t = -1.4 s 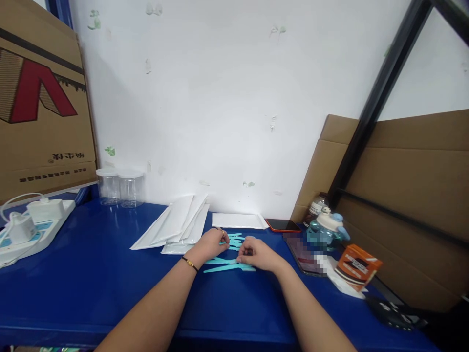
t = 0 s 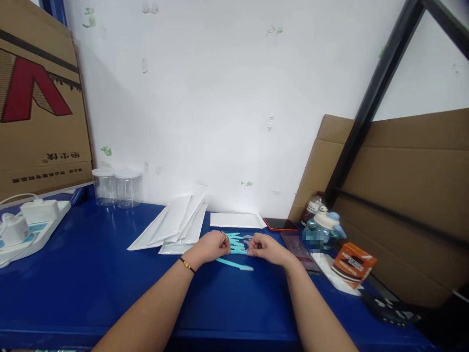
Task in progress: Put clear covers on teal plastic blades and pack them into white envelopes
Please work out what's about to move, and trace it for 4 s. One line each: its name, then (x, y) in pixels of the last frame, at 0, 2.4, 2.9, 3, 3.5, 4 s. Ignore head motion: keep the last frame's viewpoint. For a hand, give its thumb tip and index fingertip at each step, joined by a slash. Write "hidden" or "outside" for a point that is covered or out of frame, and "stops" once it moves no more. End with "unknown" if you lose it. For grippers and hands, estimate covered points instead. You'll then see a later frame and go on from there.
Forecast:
teal plastic blade: (236, 251) (224, 249) (224, 249) (224, 249) hidden hidden
right hand: (250, 253)/(252, 252) (248, 237)/(247, 237) (253, 231)/(252, 233) (255, 229)/(254, 231) (254, 230)/(252, 230) (250, 239)/(248, 239)

